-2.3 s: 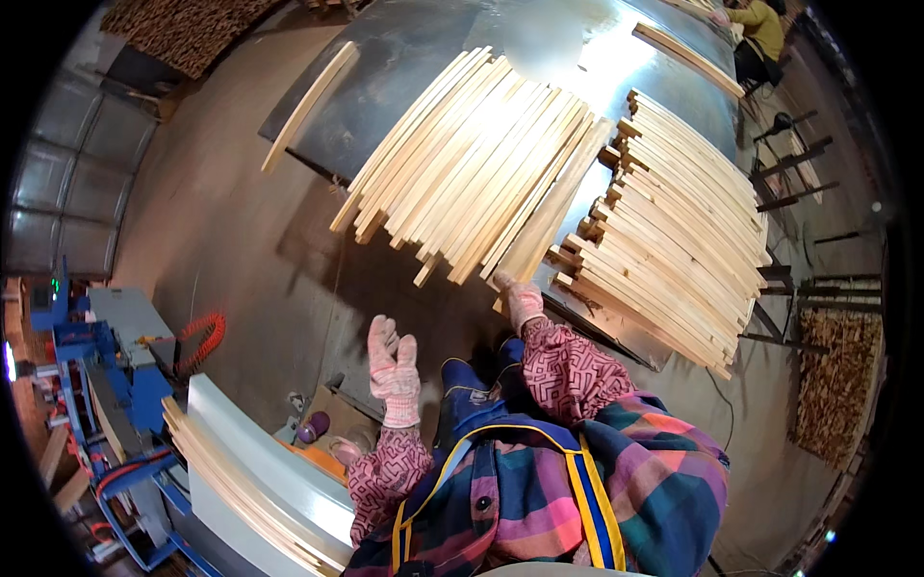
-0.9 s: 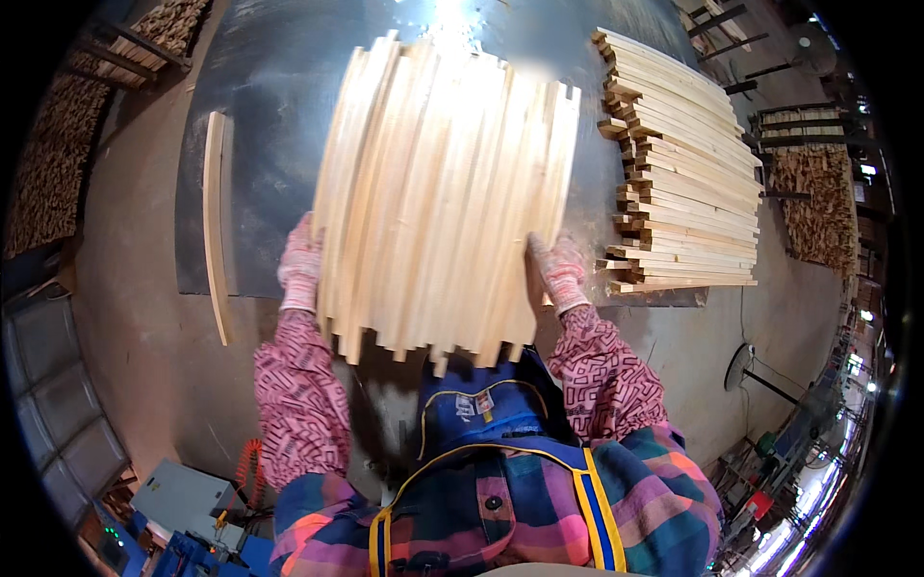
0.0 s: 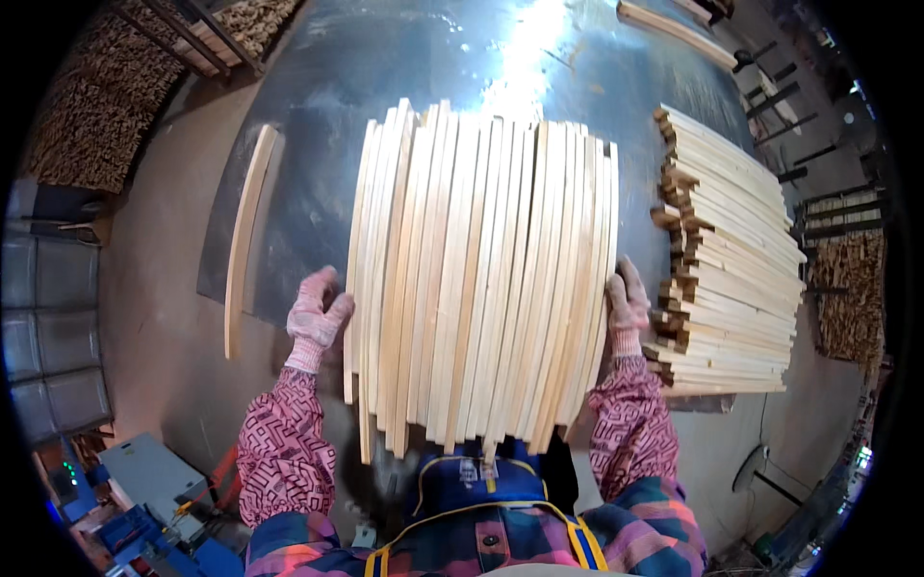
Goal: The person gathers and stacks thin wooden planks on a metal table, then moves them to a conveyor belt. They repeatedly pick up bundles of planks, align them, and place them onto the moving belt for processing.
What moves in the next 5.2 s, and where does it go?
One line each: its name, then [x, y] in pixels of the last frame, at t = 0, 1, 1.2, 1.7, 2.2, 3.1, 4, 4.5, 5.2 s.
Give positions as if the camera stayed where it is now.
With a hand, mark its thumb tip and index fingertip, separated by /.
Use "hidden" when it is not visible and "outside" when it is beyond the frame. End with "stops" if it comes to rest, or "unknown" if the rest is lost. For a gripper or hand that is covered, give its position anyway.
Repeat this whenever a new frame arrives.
large bundle of wooden planks: [481, 274] [468, 332] [465, 337] [410, 287] [268, 341] [278, 447] [243, 433] [222, 452] [207, 511]
left hand: [350, 304]/[333, 275] [359, 378]/[369, 346] [357, 386]/[364, 360] [305, 412]/[290, 392] [273, 495]/[240, 474] [311, 543]/[305, 533] [237, 523]/[228, 519] [208, 520]/[206, 516] [208, 559]/[212, 560]
right hand: [605, 283]/[624, 260] [578, 325]/[583, 275] [582, 321]/[580, 278] [562, 262]/[547, 223] [277, 277]/[270, 269] [197, 378]/[194, 373] [186, 368]/[189, 360] [178, 431]/[191, 427] [179, 497]/[170, 473]

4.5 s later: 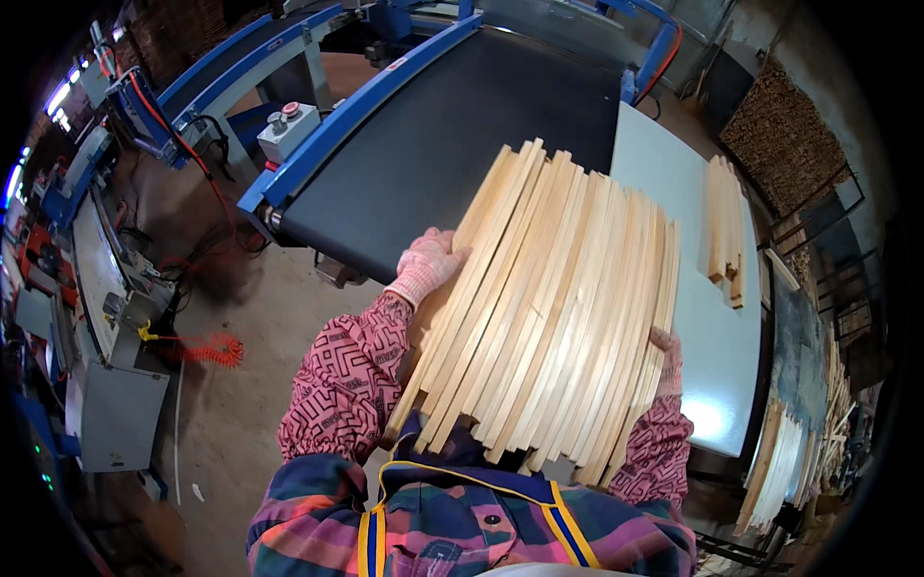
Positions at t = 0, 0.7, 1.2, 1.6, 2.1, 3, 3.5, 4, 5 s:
large bundle of wooden planks: [546, 306] [395, 191] [382, 187] [386, 189] [381, 182] [400, 184] [397, 185] [410, 186] [493, 186]
few thin wooden planks: hidden hidden hidden [450, 204] [487, 221] hidden hidden hidden hidden
few thin wooden planks: hidden hidden hidden hidden hidden hidden [394, 188] [581, 247] hidden
left hand: [467, 252]/[449, 235] [324, 171]/[308, 168] [330, 166]/[324, 142] [334, 165]/[327, 142] [332, 165]/[326, 143] [327, 167]/[322, 142] [330, 163]/[324, 140] [324, 164]/[321, 141] [362, 180]/[359, 149]
right hand: [669, 325]/[643, 321] [489, 196]/[522, 195] [414, 195]/[480, 171] [433, 195]/[500, 179] [515, 205]/[506, 198] [353, 182]/[427, 159] [382, 181]/[444, 167] [557, 262]/[610, 248] [398, 180]/[462, 174]

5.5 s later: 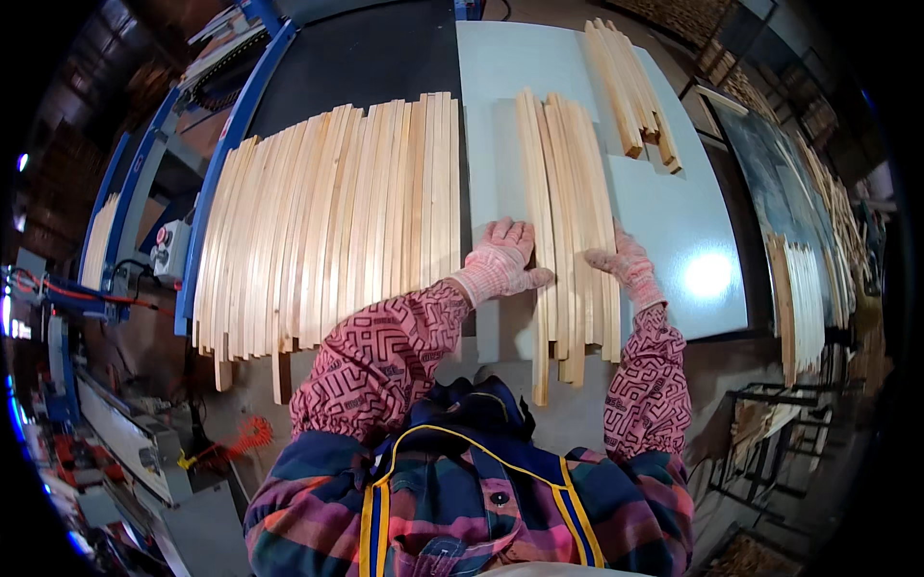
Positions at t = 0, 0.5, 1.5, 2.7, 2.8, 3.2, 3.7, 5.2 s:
large bundle of wooden planks: [332, 231] [332, 222] [339, 232] [368, 224] [360, 224] [346, 232] stops
medium bundle of wooden planks: [569, 231] [575, 231] [583, 233] [583, 233] [583, 233] [583, 233] [583, 233] [590, 79]
single wooden plank: hidden hidden [521, 216] [470, 256] [470, 244] hidden hidden hidden
left hand: [547, 274]/[524, 222] [459, 165]/[456, 142] [235, 287]/[214, 267] [233, 284]/[222, 260] [247, 272]/[241, 248] [209, 260]/[190, 249] [183, 256]/[162, 250] [564, 91]/[539, 80]
right hand: [580, 247]/[608, 223] [595, 251]/[621, 228] [526, 276]/[534, 235] [452, 390]/[484, 349] [453, 372]/[487, 337] [513, 382]/[536, 343] [537, 376]/[561, 368] [628, 102]/[634, 108]

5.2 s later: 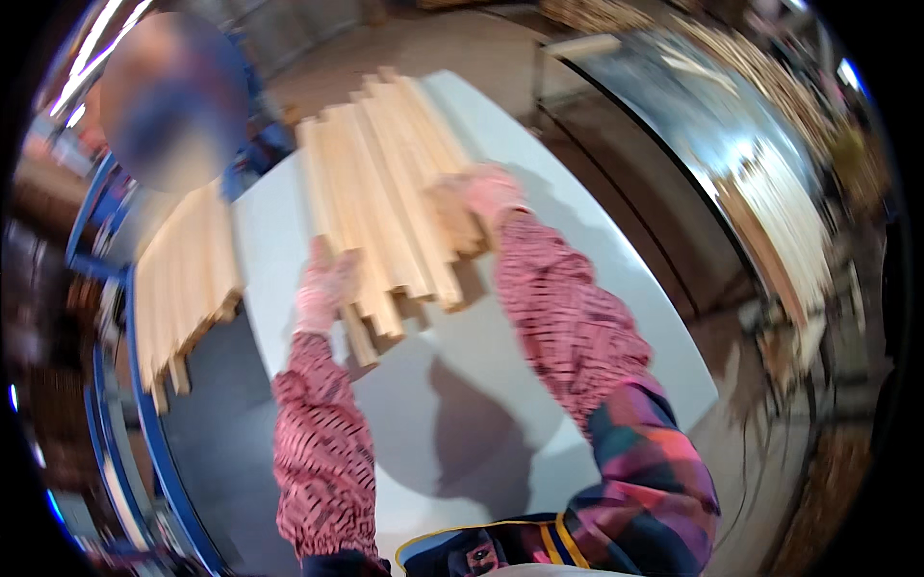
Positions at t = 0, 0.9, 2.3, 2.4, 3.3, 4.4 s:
medium bundle of wooden planks: [372, 209] [399, 173] [437, 156] stops
bundle of knotty wooden planks: hidden [722, 167] [722, 167] [722, 167] [722, 167] [705, 173]
left hand: [351, 251]/[329, 238] [361, 245]/[326, 245] [748, 275]/[740, 253] [744, 266]/[734, 246] [731, 200]/[722, 208] [704, 170]/[698, 191]
right hand: [447, 189]/[466, 180] [447, 181]/[482, 176] [697, 310]/[691, 316] [708, 286]/[702, 290] [770, 211]/[757, 210] [741, 160]/[729, 164]

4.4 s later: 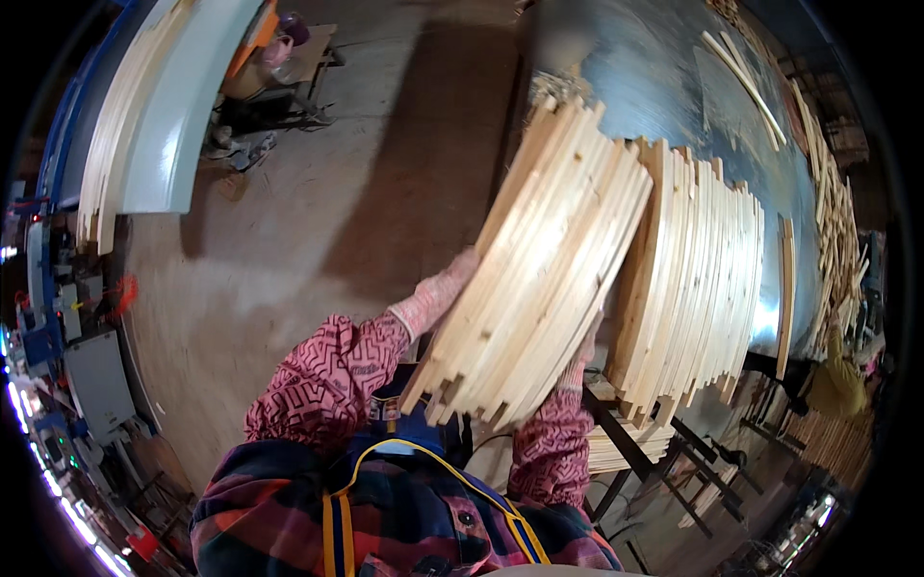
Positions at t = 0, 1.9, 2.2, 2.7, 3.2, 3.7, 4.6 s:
bundle of knotty wooden planks: [531, 260] [57, 232] [59, 196] [69, 172] [70, 171] [56, 175] [77, 163]
left hand: [475, 258]/[476, 269] [53, 275]/[61, 263] [46, 217]/[58, 208] [51, 187]/[52, 182] [56, 192]/[57, 176] [55, 189]/[62, 172] [73, 165]/[74, 148]
right hand: [596, 311]/[581, 291] [56, 221]/[64, 220] [56, 187]/[65, 183] [79, 153]/[89, 148] [78, 163]/[87, 145] [48, 181]/[53, 165] [72, 172]/[90, 150]

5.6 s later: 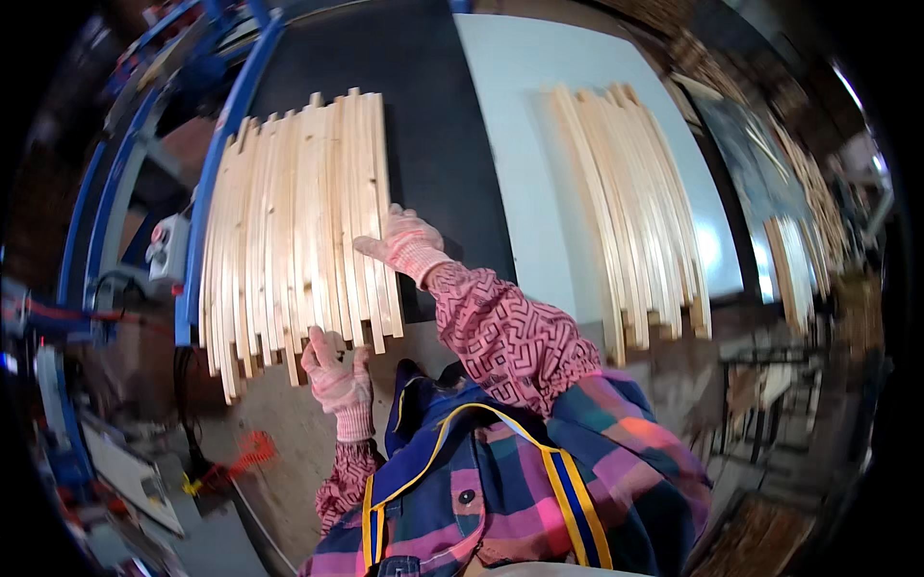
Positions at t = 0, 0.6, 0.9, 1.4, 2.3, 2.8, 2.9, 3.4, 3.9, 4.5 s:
medium bundle of wooden planks: [642, 209] [642, 209] [642, 209] [642, 209] [635, 220] [464, 226] [434, 219] [430, 223] [441, 223] [412, 229]
bundle of knotty wooden planks: [300, 231] [300, 240] [271, 238] stops
handful of wooden planks: hidden [380, 214] [373, 212] [385, 197] [691, 214] [547, 213] [512, 210] [608, 182] [615, 192] [605, 181]
narrow bunch of wooden planks: hidden hidden hidden hidden hidden hidden hidden hidden [601, 196] [478, 192]
left hand: [366, 352]/[315, 328] [361, 330]/[353, 297] [407, 321]/[403, 291] [404, 339]/[372, 309] [624, 259]/[574, 218] [434, 251]/[391, 217] [398, 244]/[355, 219] [396, 248]/[345, 223] [411, 246]/[369, 216] [390, 267]/[366, 236]
right hand: [362, 245]/[405, 214] [368, 244]/[405, 213] [381, 223]/[422, 194] [381, 208]/[423, 168] [709, 211]/[689, 213] [571, 196]/[557, 194] [534, 190]/[523, 187] [599, 189]/[618, 169] [602, 221]/[613, 186] [481, 166]/[484, 134]

